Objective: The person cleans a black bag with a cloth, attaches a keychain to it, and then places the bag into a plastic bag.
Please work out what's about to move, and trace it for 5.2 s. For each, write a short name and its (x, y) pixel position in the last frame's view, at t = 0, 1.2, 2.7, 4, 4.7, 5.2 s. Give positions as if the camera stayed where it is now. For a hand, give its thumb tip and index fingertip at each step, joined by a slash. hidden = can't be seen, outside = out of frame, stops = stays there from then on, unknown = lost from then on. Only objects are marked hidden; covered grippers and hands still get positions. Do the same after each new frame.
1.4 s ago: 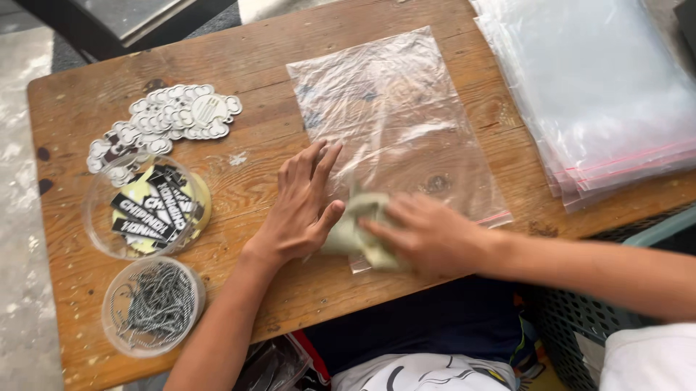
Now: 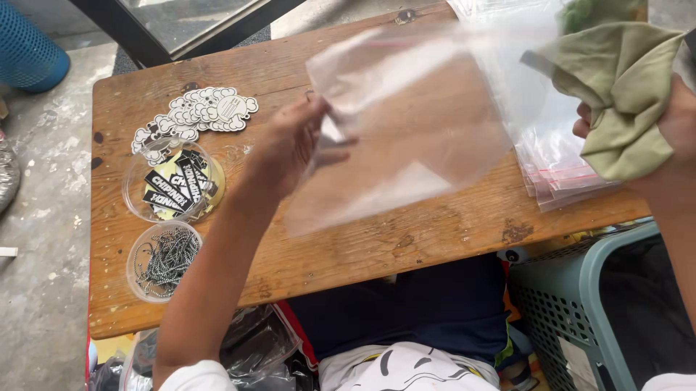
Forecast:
light green cloth: (620, 96) (342, 153) (399, 209) (371, 62) (271, 133) (342, 259)
clear plastic zip bag: (402, 128) (381, 152) (381, 147) (377, 160) (364, 149) (365, 138)
left hand: (325, 103)/(336, 117) (327, 158)/(326, 133) (362, 227)/(339, 145) (357, 232)/(328, 144) (322, 189)/(290, 130) (345, 206)/(342, 150)
right hand: (652, 80)/(598, 89) (364, 167)/(348, 146) (419, 228)/(407, 201) (375, 84)/(381, 68) (298, 141)/(291, 128) (366, 251)/(347, 237)

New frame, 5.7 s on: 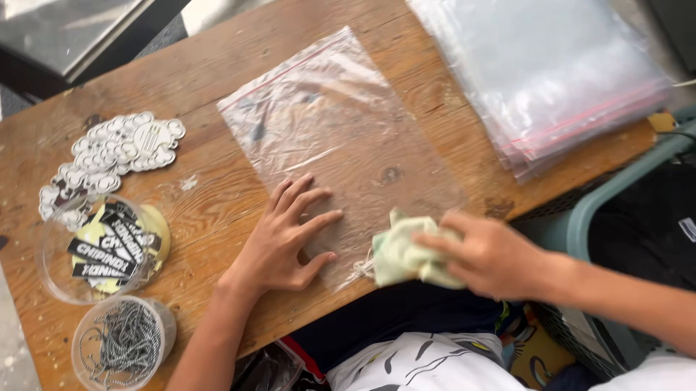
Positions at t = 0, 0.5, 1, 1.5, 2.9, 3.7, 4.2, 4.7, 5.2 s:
light green cloth: (411, 252) (538, 56) stops
clear plastic zip bag: (343, 157) (361, 154) (346, 152) (333, 144) (314, 111) stops
black bag with bear tag: hidden hidden hidden hidden (624, 300) (611, 292) outside (411, 212) (332, 202)
left hand: (337, 255)/(344, 215) (337, 222)/(343, 218) (188, 168)/(151, 147) (356, 240)/(349, 236) (630, 258)/(620, 236) (564, 257)/(549, 231) outside/(675, 118) (355, 163)/(328, 154) (332, 151)/(332, 168)
right hand: (436, 255)/(419, 233) (492, 153)/(475, 74) (427, 113)/(434, 116) (392, 154)/(388, 124) (676, 274)/(680, 266) (642, 284)/(636, 269) outside (461, 196)/(443, 144) (363, 245)/(346, 184)

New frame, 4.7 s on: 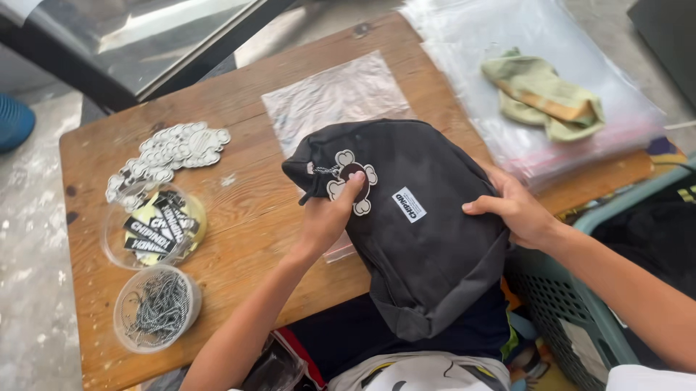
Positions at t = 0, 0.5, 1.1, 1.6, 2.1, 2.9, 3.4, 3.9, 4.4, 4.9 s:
clear plastic zip bag: (337, 106) (337, 106) (349, 144) (351, 141) (337, 138) (348, 145) (347, 143) (363, 147) (355, 152) (355, 152)
black bag with bear tag: (419, 217) (352, 201) (470, 229) (460, 245) (413, 204) (377, 199) (364, 169) (364, 145) stops
left hand: (372, 169)/(351, 165) (354, 153)/(352, 176) (370, 234)/(362, 232) (364, 206)/(359, 216) (398, 197)/(394, 200) (364, 251)/(343, 229) (360, 260)/(338, 237) (330, 247)/(342, 238) (217, 259)/(209, 253) (118, 289)/(115, 284)
right hand: (464, 208)/(450, 163) (374, 245)/(363, 189) (490, 237)/(480, 196) (493, 260)/(476, 217) (418, 214)/(427, 170) (436, 201)/(439, 166) (425, 224)/(419, 182) (467, 193)/(455, 186) (290, 236)/(290, 220) (190, 228)/(164, 200)

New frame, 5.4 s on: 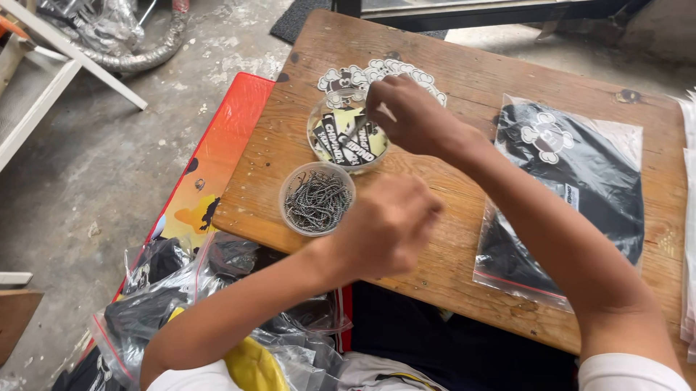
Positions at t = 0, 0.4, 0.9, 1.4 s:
clear plastic zip bag: (565, 201) (568, 208) (594, 201) (584, 201)
black and white logo sticker: (357, 128) (538, 150) (566, 299) (585, 188)
left hand: (435, 216)/(439, 215) (517, 309)/(558, 269) (576, 256)/(565, 259) (554, 279)/(564, 274)
right hand: (374, 118)/(377, 113) (558, 182)/(569, 162) (577, 360)/(585, 322) (552, 264)/(565, 210)

